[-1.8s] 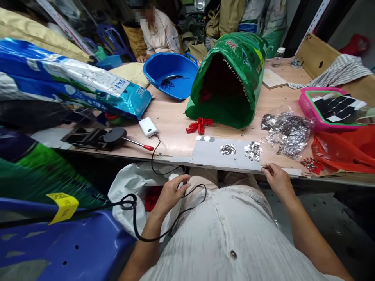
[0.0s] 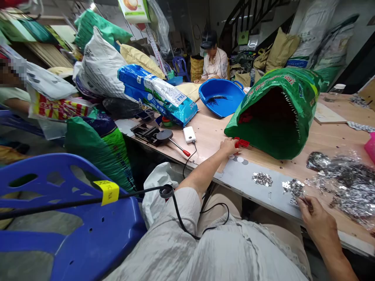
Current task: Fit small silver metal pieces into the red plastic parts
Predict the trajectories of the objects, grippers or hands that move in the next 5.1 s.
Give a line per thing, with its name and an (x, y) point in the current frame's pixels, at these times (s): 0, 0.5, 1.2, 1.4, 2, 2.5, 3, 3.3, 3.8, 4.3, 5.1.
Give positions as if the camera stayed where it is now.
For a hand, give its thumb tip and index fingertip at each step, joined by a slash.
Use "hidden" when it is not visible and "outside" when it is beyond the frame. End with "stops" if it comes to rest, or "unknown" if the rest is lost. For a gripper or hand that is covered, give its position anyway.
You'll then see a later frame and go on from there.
red plastic part: (237, 143) (236, 152) (248, 169) (247, 178) (252, 192) (252, 193) (253, 196) (254, 196) (256, 198) (254, 198) (256, 201)
left hand: (241, 151)/(238, 142) (235, 159)/(236, 155) (249, 171)/(242, 169) (252, 185)/(247, 173) (255, 195)/(255, 190) (255, 196)/(254, 192) (258, 199)/(256, 194) (258, 199)/(257, 195) (256, 200)/(259, 200) (258, 201)/(257, 197) (261, 205)/(260, 198)
right hand: (298, 202)/(301, 202) (297, 204)/(299, 203) (295, 202)/(297, 202) (284, 196)/(284, 194) (261, 193)/(258, 191) (261, 194)/(256, 192) (261, 195)/(263, 196) (261, 196)/(263, 199) (260, 195)/(263, 201) (260, 196)/(264, 201) (259, 199)/(265, 198)

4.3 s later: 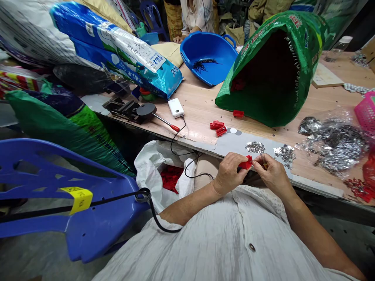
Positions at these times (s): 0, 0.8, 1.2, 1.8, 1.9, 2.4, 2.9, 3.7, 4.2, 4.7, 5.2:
red plastic part: (246, 164) (248, 166) (246, 169) (246, 172) (245, 171) (244, 162) (239, 157) stops
small yellow-handled metal tool: (262, 160) (263, 162) (260, 167) (259, 167) (258, 167) hidden hidden hidden hidden hidden hidden
left hand: (250, 166)/(249, 163) (253, 169)/(253, 164) (253, 175)/(251, 167) (251, 180)/(249, 169) (250, 179)/(248, 167) (246, 169)/(243, 158) (242, 161)/(238, 152) (240, 160)/(236, 151) (242, 159)/(237, 150) stops
right hand: (252, 162)/(256, 166) (251, 164)/(257, 163) (252, 169)/(252, 164) (253, 174)/(250, 167) (253, 173)/(251, 167) (259, 158)/(256, 156) (265, 145)/(264, 146) unknown

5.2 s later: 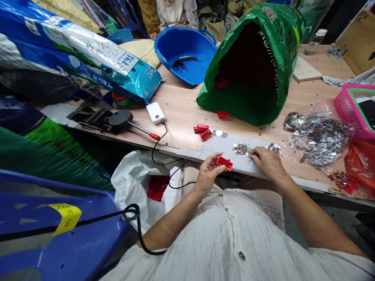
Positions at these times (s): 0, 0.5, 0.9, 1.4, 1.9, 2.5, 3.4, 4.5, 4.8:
left hand: (226, 167)/(222, 154) (226, 169)/(222, 157) (226, 168)/(222, 157) (226, 165)/(224, 153) (228, 164)/(229, 153) (230, 167)/(231, 154) stops
right hand: (252, 155)/(253, 156) (252, 155)/(252, 156) (251, 155)/(251, 154) (242, 162)/(236, 160) (242, 172)/(230, 174) (241, 172)/(231, 175) (235, 174)/(234, 172) (238, 166)/(234, 163) (236, 165)/(232, 164)

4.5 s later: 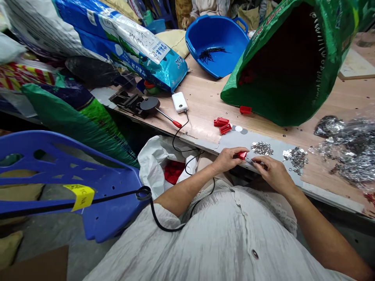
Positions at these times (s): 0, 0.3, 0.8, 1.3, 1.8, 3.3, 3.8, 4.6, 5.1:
red plastic part: (241, 155) (241, 155) (240, 155) (241, 153) (245, 156) (240, 153) (239, 157) (237, 166) hidden
small yellow-handled metal tool: (261, 164) (256, 163) (252, 162) (258, 158) (257, 156) hidden hidden hidden hidden
left hand: (245, 162)/(249, 152) (245, 162)/(249, 153) (245, 161)/(247, 154) (244, 162)/(246, 153) (249, 164)/(249, 154) (244, 161)/(247, 153) (238, 153)/(234, 156) (234, 161)/(230, 165) (176, 175)/(175, 164)
right hand: (255, 164)/(251, 161) (253, 163)/(248, 161) (252, 162)/(247, 162) (251, 160)/(251, 158) (249, 159)/(254, 159) (251, 160)/(247, 160) (251, 167)/(246, 157) (249, 165)/(241, 163) (290, 165)/(289, 163)

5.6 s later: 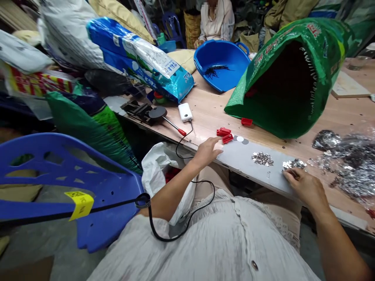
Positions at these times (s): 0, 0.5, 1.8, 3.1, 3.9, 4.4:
red plastic part: (227, 139) (229, 138) (248, 173) (253, 183) (249, 188) (241, 171)
small yellow-handled metal tool: hidden hidden hidden (269, 177) (262, 184) hidden
left hand: (223, 152)/(223, 140) (232, 144)/(230, 137) (256, 179)/(255, 170) (258, 185)/(262, 179) (254, 198)/(254, 185) (245, 177)/(243, 161)
right hand: (285, 173)/(286, 174) (287, 175)/(288, 174) (259, 175)/(255, 174) (258, 179)/(262, 179) (256, 189)/(256, 184) (260, 162)/(258, 161)

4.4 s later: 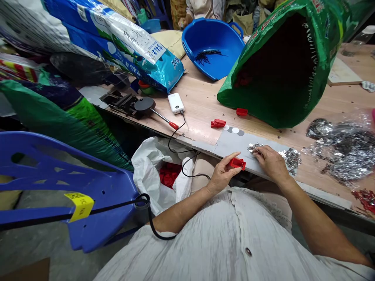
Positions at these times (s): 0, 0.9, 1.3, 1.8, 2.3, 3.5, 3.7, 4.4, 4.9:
red plastic part: (237, 164) (240, 161) (242, 164) (237, 156) (239, 157) (240, 163) (240, 164) (224, 172) hidden
left hand: (242, 170)/(240, 153) (244, 165)/(242, 150) (246, 169)/(245, 153) (244, 164)/(240, 153) (240, 162)/(248, 153) (238, 157)/(234, 161) (237, 157)/(239, 161) (224, 168)/(220, 170) (173, 176)/(172, 167)
right hand: (256, 154)/(253, 153) (252, 167)/(248, 167) (248, 173)/(247, 173) (255, 165)/(248, 158) (251, 164)/(246, 162) (250, 169)/(245, 156) (248, 170)/(241, 159) (261, 166)/(254, 163) (298, 171)/(295, 170)

